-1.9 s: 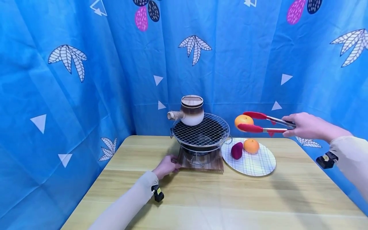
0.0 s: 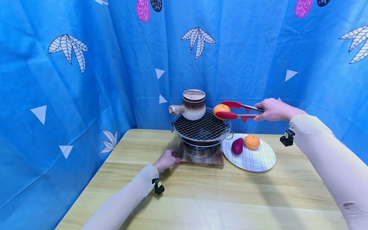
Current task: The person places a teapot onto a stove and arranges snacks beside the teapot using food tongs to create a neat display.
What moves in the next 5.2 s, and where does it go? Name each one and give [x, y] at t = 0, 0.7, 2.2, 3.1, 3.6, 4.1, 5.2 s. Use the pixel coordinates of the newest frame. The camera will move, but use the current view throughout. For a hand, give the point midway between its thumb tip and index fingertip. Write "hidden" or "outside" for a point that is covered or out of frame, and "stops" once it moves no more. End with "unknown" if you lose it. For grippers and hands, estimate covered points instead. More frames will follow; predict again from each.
red-tipped metal tongs: [241, 111] [236, 111] [233, 112] [248, 117] [260, 121] [267, 130] [272, 142]
right hand: [252, 114] [247, 114] [243, 114] [259, 121] [272, 125] [280, 134] [283, 148]

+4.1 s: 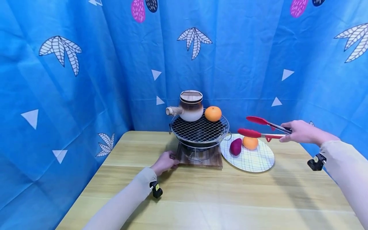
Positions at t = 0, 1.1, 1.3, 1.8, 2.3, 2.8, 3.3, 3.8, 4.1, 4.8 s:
red-tipped metal tongs: [265, 130] [270, 142] [270, 143] [269, 145] [268, 146] [269, 146] [272, 144] [271, 138] [272, 134] [271, 127]
orange: [250, 142] [250, 142] [250, 142] [250, 142] [250, 142] [250, 144] [252, 142] [251, 136] [251, 132] [248, 125]
right hand: [278, 134] [281, 147] [283, 148] [280, 150] [280, 151] [281, 151] [283, 148] [283, 142] [285, 138] [285, 130]

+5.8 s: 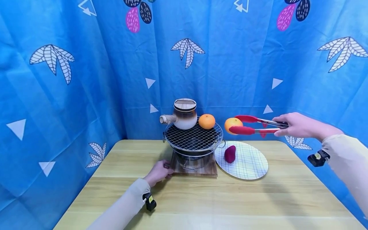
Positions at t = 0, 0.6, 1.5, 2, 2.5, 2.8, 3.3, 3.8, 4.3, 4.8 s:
red-tipped metal tongs: [258, 126] [250, 124] [237, 126] [233, 127] [232, 127] [232, 127] [233, 128] [240, 130] [251, 135] [256, 144]
orange: [233, 126] [226, 126] [214, 128] [210, 129] stops
right hand: [270, 129] [262, 126] [249, 126] [245, 127] [243, 128] [243, 128] [244, 128] [252, 131] [264, 137] [269, 146]

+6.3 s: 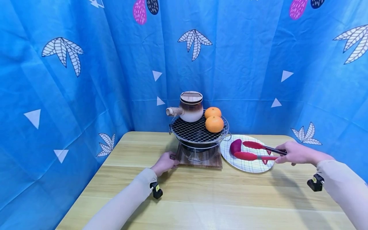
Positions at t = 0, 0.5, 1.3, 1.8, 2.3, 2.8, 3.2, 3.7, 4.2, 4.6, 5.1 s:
red-tipped metal tongs: [260, 153] [258, 152] [252, 150] [252, 149] [252, 149] [254, 149] [256, 149] [256, 151] [258, 148] [261, 144] [264, 139]
purple sweet potato: [235, 147] [235, 147] [235, 147] [234, 144] [233, 145] [234, 144] [236, 145] [235, 148] [237, 145] [238, 140] [240, 136]
right hand: [273, 157] [269, 158] [261, 156] [261, 156] [261, 155] [264, 155] [266, 154] [266, 157] [269, 154] [273, 149] [278, 142]

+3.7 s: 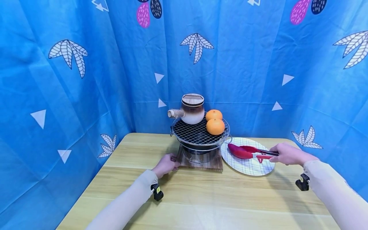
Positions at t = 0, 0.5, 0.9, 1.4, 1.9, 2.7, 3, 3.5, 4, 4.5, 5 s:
red-tipped metal tongs: [256, 153] [259, 151] [261, 147] [264, 142] [268, 135] [266, 121] [261, 118] [249, 116] [240, 114] [230, 117] [218, 120]
purple sweet potato: [236, 149] [238, 147] [239, 142] [241, 138] [243, 131] [240, 117] [234, 114] [223, 113] [213, 112] [204, 116] [194, 122]
right hand: [267, 159] [270, 156] [273, 151] [278, 145] [282, 137] [281, 124] [275, 120] [263, 118] [253, 116] [242, 118] [231, 121]

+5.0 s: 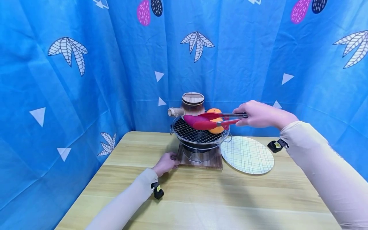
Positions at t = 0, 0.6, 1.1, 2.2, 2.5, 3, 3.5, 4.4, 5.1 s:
red-tipped metal tongs: [219, 119] [211, 123] [209, 124] [209, 124] [209, 123] [215, 121] [231, 120] [258, 130] [268, 139]
purple sweet potato: [195, 121] [189, 125] stops
right hand: [232, 120] [223, 126] [221, 127] [220, 124] [221, 124] [228, 121] [244, 122] [271, 133] [281, 144]

